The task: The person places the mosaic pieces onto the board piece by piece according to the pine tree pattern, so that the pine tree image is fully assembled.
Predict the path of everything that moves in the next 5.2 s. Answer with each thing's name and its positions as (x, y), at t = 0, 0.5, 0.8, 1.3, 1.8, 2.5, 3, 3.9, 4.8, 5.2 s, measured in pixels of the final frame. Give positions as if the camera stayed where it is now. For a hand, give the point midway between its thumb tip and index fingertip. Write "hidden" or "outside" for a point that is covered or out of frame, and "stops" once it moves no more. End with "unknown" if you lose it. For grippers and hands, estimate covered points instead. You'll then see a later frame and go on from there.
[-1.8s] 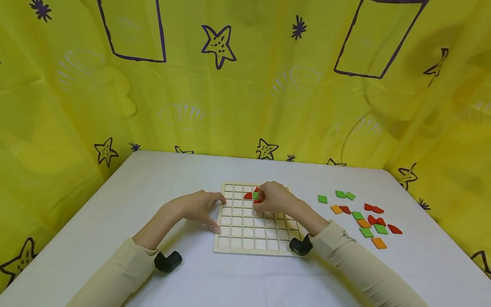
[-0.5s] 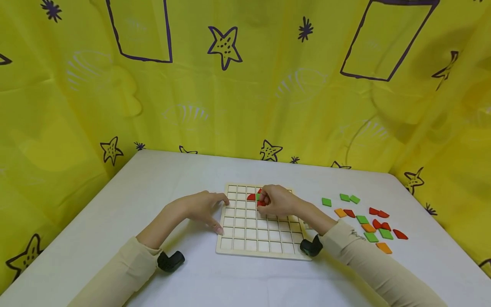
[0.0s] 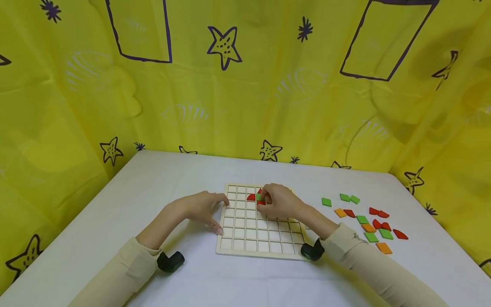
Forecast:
red quarter-circle mosaic piece: (261, 203) (261, 203) (261, 204) (262, 206) (262, 205) (268, 202) (274, 199) stops
right hand: (264, 206) (265, 208) (264, 208) (266, 209) (268, 208) (271, 200) (276, 194) (271, 197) (295, 189) (311, 191)

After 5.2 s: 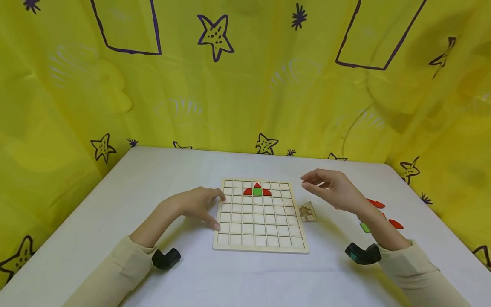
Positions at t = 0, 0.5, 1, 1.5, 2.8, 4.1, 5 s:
orange square mosaic piece: (337, 205) (337, 205) (337, 205) (338, 204) (332, 205) (301, 191) (270, 194)
right hand: (307, 184) (328, 198) (339, 204) (339, 207) (335, 207) (303, 194) (272, 196)

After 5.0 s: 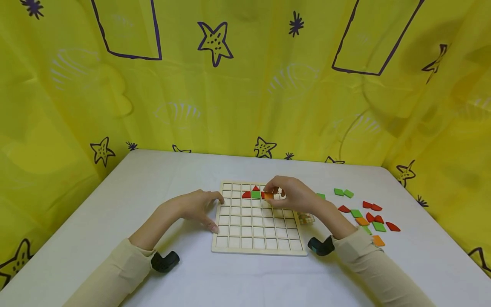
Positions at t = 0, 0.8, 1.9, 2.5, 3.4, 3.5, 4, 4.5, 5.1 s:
orange square mosaic piece: (269, 196) (257, 201) stops
right hand: (270, 198) (257, 202) (272, 194) (300, 190) (328, 196) (328, 197) (326, 200) (325, 201) (320, 197)

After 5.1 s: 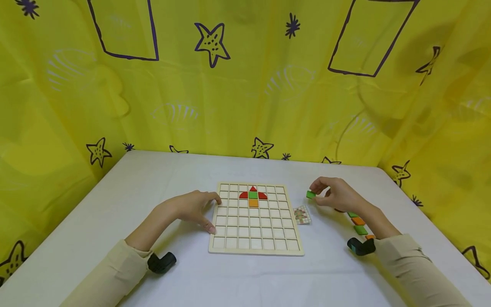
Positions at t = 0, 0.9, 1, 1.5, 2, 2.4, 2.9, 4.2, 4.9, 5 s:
green square mosaic piece: (311, 194) (281, 192) (278, 194) (266, 202) stops
right hand: (317, 197) (287, 195) (283, 196) (270, 204) (268, 204) (279, 200) (300, 198) (356, 209) (355, 214) (355, 213)

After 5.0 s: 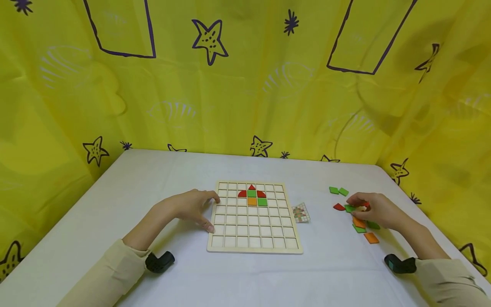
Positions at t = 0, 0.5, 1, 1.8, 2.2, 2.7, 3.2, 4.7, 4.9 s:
green square mosaic piece: (350, 209) (345, 206) (326, 196) (300, 188) (285, 187) (270, 189) (255, 194) (242, 201) (242, 201)
right hand: (353, 212) (349, 208) (332, 199) (306, 192) (291, 191) (275, 192) (260, 197) (267, 197) (279, 197)

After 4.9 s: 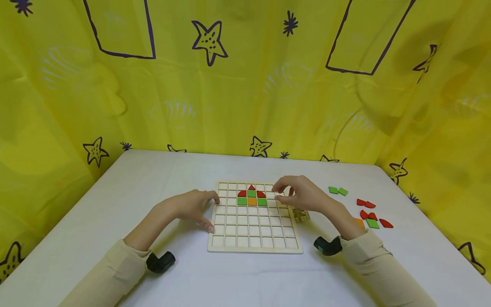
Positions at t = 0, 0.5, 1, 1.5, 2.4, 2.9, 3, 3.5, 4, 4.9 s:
red quarter-circle mosaic piece: (386, 223) (386, 223) hidden hidden (384, 221) (385, 221) (385, 221) (375, 212) (353, 202) (313, 193)
right hand: (279, 197) (302, 198) (324, 202) (344, 206) (384, 224) (386, 227) (386, 227) (378, 218) (357, 207) (316, 198)

